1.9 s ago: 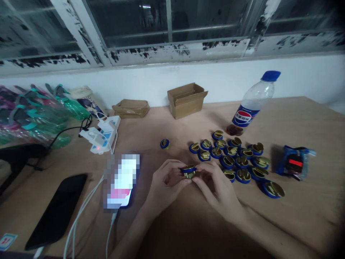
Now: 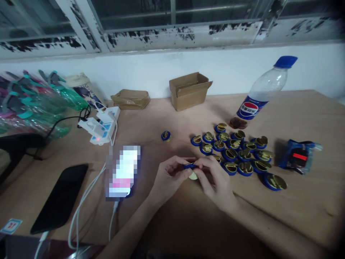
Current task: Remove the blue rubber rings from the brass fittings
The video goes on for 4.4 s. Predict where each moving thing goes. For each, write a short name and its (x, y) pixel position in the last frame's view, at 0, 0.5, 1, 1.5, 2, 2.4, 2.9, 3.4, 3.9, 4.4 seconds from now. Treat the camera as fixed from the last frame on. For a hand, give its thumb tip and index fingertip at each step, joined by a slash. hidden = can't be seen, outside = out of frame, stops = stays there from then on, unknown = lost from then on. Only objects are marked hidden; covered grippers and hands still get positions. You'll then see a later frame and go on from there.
blue rubber ring: (189, 166) (190, 161) (190, 164) (191, 161) (190, 158) (190, 158) (190, 158) (191, 161) stops
brass fitting: (192, 174) (193, 168) (193, 171) (193, 167) (190, 165) (190, 165) (190, 165) (194, 168) (195, 170) (194, 167)
left hand: (194, 170)/(191, 168) (192, 166)/(190, 163) (194, 167)/(190, 165) (192, 165)/(188, 162) (187, 161)/(188, 158) (187, 161)/(188, 157) (189, 163)/(189, 159) (194, 164)/(192, 164) (194, 166)/(193, 165) (190, 164)/(187, 156)
right hand: (198, 169)/(195, 167) (199, 170)/(197, 160) (199, 170)/(197, 164) (199, 166)/(200, 160) stops

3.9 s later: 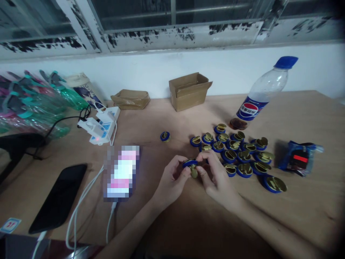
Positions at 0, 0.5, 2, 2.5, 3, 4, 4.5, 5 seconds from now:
blue rubber ring: (190, 163) (190, 162) (190, 164) (191, 166) (190, 164) (195, 167) (191, 174) (189, 173)
brass fitting: (193, 170) (192, 168) (191, 169) (191, 170) (190, 168) (196, 171) (193, 178) (190, 175)
left hand: (193, 167)/(191, 166) (188, 165)/(185, 157) (185, 167)/(182, 164) (184, 168)/(185, 166) (187, 165)/(185, 166) (194, 170)/(189, 168) (191, 164)/(190, 162) (188, 161)/(185, 162)
right hand: (200, 168)/(197, 163) (200, 165)/(198, 160) (198, 166)/(199, 166) (198, 170)/(199, 170) (197, 168)/(198, 169) (203, 170)/(201, 169) (199, 175)/(194, 174) (196, 174)/(193, 175)

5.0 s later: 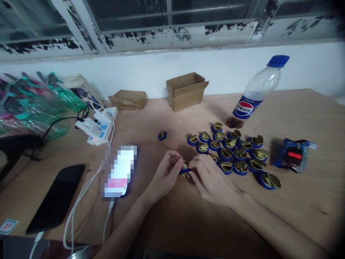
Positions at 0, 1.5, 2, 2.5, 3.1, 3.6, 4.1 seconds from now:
blue rubber ring: (185, 171) (181, 163) (183, 166) (183, 166) (183, 167) (189, 165) (186, 177)
brass fitting: (186, 174) (182, 164) (183, 166) (183, 166) (178, 160) (175, 158) (159, 152)
left hand: (184, 160)/(182, 161) (178, 157)/(177, 154) (180, 159)/(179, 158) (179, 160)/(177, 158) (176, 157)/(174, 155) (175, 154)/(175, 150) (170, 153)/(156, 142)
right hand: (192, 173)/(189, 173) (188, 164)/(190, 164) (189, 164)/(192, 167) (189, 165)/(194, 169) (190, 166)/(192, 170) (194, 162)/(195, 165) (191, 173)/(188, 175)

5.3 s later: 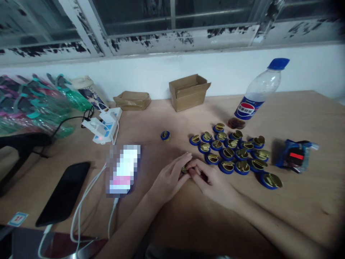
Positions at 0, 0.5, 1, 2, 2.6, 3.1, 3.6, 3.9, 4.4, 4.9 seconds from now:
brass fitting: (185, 169) (185, 171) (186, 171) (191, 170) (191, 170) (181, 157) (171, 155) (170, 157) (170, 163) (171, 165)
blue rubber ring: (165, 135) (165, 135) (165, 135) (165, 135) (165, 135) (165, 135) (165, 135) (165, 135) (165, 135) (173, 141)
brass fitting: (165, 135) (165, 135) (165, 135) (165, 135) (165, 135) (165, 135) (165, 135) (165, 135) (165, 135) (174, 140)
left hand: (189, 174)/(192, 157) (190, 174)/(192, 159) (190, 174)/(193, 160) (192, 175)/(197, 161) (193, 175)/(196, 163) (181, 163)/(180, 151) (175, 157)/(170, 152) stops
right hand: (192, 172)/(188, 174) (192, 172)/(189, 176) (192, 173)/(190, 176) (195, 170)/(206, 176) (196, 169)/(207, 177) (198, 158)/(201, 170) (192, 166)/(187, 162) (195, 169)/(181, 154) (199, 167)/(189, 166) (199, 169)/(192, 171)

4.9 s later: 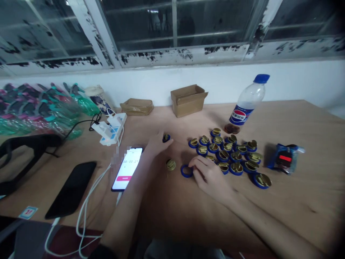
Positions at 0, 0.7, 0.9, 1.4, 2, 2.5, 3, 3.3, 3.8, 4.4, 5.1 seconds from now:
blue rubber ring: (172, 142) (185, 151) (187, 153) (163, 148) (165, 150) stops
brass fitting: (173, 141) (188, 151) (190, 153) (190, 155) (190, 153) (189, 155) (189, 153) (190, 154) (193, 159) (192, 164) (193, 158)
right hand: (196, 169)/(189, 171) (199, 155)/(196, 157) (195, 155)/(197, 163) (194, 156)/(195, 164) (195, 155)/(195, 162) (195, 155)/(191, 150) (195, 158)/(193, 148) (195, 158)/(193, 150) (197, 160)/(197, 157) (198, 161)/(198, 160) (201, 159)/(198, 158)

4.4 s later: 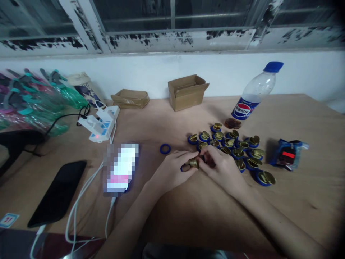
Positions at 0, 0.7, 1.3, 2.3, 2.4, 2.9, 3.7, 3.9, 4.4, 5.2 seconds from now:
brass fitting: (194, 163) (195, 157) (195, 160) (168, 144) (166, 143) (163, 145) (159, 146) stops
brass fitting with blue ring: (202, 146) (202, 146) (202, 146) (202, 146) (202, 146) (202, 146) (202, 146) (202, 147) (194, 154) (195, 153)
left hand: (194, 166)/(200, 155) (196, 164)/(198, 150) (195, 163)/(201, 152) (173, 147)/(171, 138) (170, 146)/(168, 138) (168, 148)/(163, 140) (163, 142)/(160, 142) (169, 144)/(170, 144) (198, 161)/(195, 146) (200, 164)/(201, 147)
right hand: (200, 159)/(200, 158) (203, 157)/(200, 156) (199, 160)/(205, 171) (193, 164)/(192, 159) (191, 166)/(188, 156) (191, 169)/(181, 158) (207, 150)/(201, 141) (206, 150)/(202, 148) (202, 154)/(205, 147) (202, 156)/(202, 148)

